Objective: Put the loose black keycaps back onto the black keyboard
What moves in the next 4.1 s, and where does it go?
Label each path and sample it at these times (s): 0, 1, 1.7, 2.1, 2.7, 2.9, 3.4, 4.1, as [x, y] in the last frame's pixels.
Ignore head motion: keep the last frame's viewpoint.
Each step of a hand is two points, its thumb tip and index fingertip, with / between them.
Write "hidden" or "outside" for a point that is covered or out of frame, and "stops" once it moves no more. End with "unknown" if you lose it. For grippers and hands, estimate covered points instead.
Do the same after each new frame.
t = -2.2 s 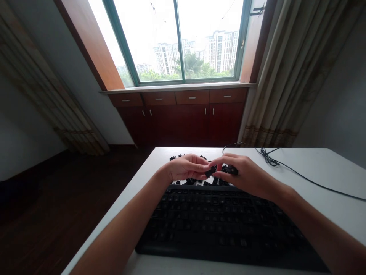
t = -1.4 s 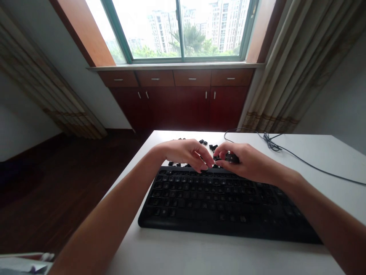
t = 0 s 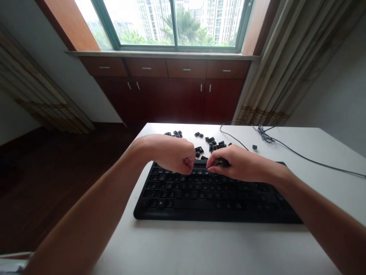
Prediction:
handful of black keycaps: [222, 162] [224, 168] [223, 176] [222, 184] [221, 185] [224, 182] [223, 178] [222, 182]
black keycap: [210, 169] [211, 173] [210, 178] [210, 182] [211, 187] stops
right hand: [212, 171]/[209, 171] [219, 174]/[209, 174] [217, 183]/[211, 181] [218, 188]/[213, 187] [217, 190]/[214, 190] [216, 191]/[212, 189] [214, 191]/[214, 190] [216, 189]/[211, 188]

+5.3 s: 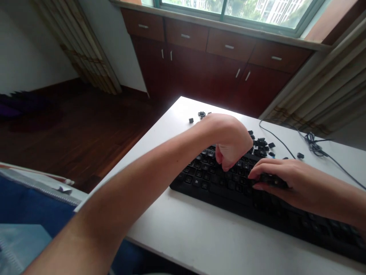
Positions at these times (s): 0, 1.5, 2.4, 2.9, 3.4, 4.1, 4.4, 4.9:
handful of black keycaps: [274, 181] [277, 187] [286, 178] [293, 170] [326, 171] [319, 180] stops
black keycap: hidden hidden hidden [235, 161] [249, 154] [289, 153] [287, 155] [294, 158]
left hand: [226, 171]/[228, 170] [231, 172]/[233, 171] [230, 162]/[236, 164] [232, 160]/[235, 162] [248, 155]/[256, 159] [284, 156]/[304, 156] [282, 159]/[298, 158] [295, 162]/[297, 159]
right hand: [258, 185]/[250, 181] [257, 191]/[247, 184] [319, 145]/[339, 190] [273, 152]/[292, 193] [289, 156]/[292, 156] [287, 167]/[298, 150] [287, 170]/[294, 155] [285, 170]/[291, 154]

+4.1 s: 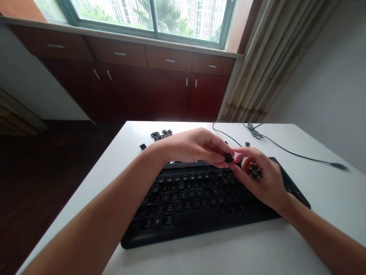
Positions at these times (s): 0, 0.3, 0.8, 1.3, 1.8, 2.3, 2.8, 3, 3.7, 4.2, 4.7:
handful of black keycaps: [254, 172] [254, 175] [254, 175] [252, 171] [277, 142] [266, 145] [264, 147] [264, 147] [271, 145] stops
black keycap: [229, 158] [227, 160] [232, 162] [230, 159] [262, 141] hidden hidden hidden [252, 149] stops
left hand: [224, 163]/[238, 156] [223, 167]/[236, 159] [231, 167]/[236, 161] [226, 164]/[231, 160] [222, 160]/[221, 156] [207, 136]/[206, 137] [208, 135]/[206, 135] [205, 133]/[204, 134] [192, 151]/[190, 147] [192, 158]/[197, 152] [203, 161]/[206, 158]
right hand: [235, 167]/[235, 151] [235, 170]/[232, 158] [233, 171]/[230, 158] [236, 165]/[231, 155] [258, 142]/[263, 139] [250, 148]/[255, 145] [249, 150]/[253, 148] [250, 151]/[253, 148] [253, 145]/[258, 142] [256, 143]/[258, 140] [256, 143]/[258, 141]

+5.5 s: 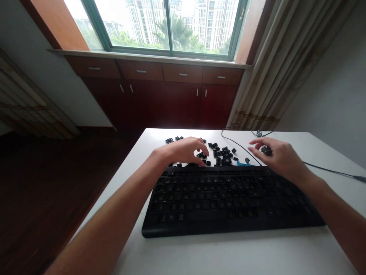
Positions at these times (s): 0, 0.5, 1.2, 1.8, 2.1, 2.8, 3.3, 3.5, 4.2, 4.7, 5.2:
handful of black keycaps: [266, 150] [233, 152] [231, 154] [226, 153] [221, 156] [216, 142] [218, 147] [216, 153] [222, 152] [228, 155] [231, 152]
black keycap: hidden hidden hidden hidden hidden hidden hidden hidden [208, 155] [212, 157] [219, 152]
left hand: [205, 165]/[209, 158] [202, 166]/[207, 158] [203, 166]/[207, 157] [201, 163]/[203, 155] [199, 161]/[203, 154] [199, 161]/[201, 153] [201, 162]/[206, 157] [198, 159]/[204, 157] [201, 157]/[205, 159] [203, 158]/[209, 160] [207, 143]/[210, 140]
right hand: [251, 150]/[251, 145] [227, 165]/[226, 159] [226, 166]/[228, 159] [216, 161]/[213, 153] [214, 160]/[208, 157] [207, 148]/[209, 148] [210, 151]/[208, 151] [209, 157]/[204, 154] [213, 158]/[212, 154] [218, 160]/[215, 155] [217, 158]/[220, 152]

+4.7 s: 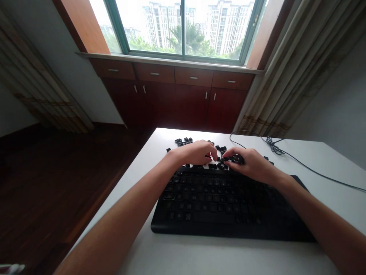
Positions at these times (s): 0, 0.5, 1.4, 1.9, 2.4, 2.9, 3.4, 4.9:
handful of black keycaps: [237, 159] [241, 156] [242, 156] [245, 154] [260, 151] [282, 150] [279, 150] [264, 148]
black keycap: [221, 160] [229, 156] [230, 155] [230, 155] [244, 155] [274, 156] hidden hidden
left hand: [212, 161]/[218, 163] [217, 146]/[220, 144] [219, 150]/[225, 148] [218, 154]/[223, 147] [224, 156]/[223, 158] [219, 147]/[218, 149] [203, 141]/[200, 139] [206, 143]/[205, 142]
right hand: [227, 164]/[224, 158] [226, 161]/[229, 156] [227, 162]/[229, 156] [230, 159]/[231, 155] [246, 157]/[247, 155] [275, 158]/[274, 157] [274, 155]/[280, 155] [254, 152]/[255, 151]

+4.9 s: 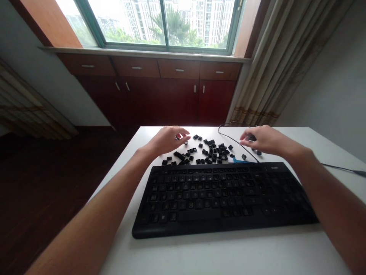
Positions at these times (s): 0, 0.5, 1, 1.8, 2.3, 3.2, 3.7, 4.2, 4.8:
handful of black keycaps: [251, 137] [227, 149] [224, 151] [224, 150] [226, 146] [225, 150] [232, 152] [247, 198] [246, 194]
black keycap: [200, 138] [200, 138] [200, 138] [200, 138] [204, 142] [210, 144] [216, 148] [227, 192] [225, 191]
left hand: [191, 138]/[191, 136] [194, 140]/[195, 141] [200, 151]/[202, 151] [193, 140]/[197, 139] [202, 145]/[205, 143] [211, 145]/[210, 142] [215, 150]/[215, 146] [215, 177]/[216, 170] [215, 179]/[215, 173]
right hand: [241, 143]/[243, 142] [222, 149]/[216, 143] [217, 149]/[216, 147] [217, 149]/[214, 146] [219, 146]/[217, 143] [213, 148]/[209, 141] [217, 153]/[214, 148] [233, 198]/[225, 191] [229, 198]/[223, 191]

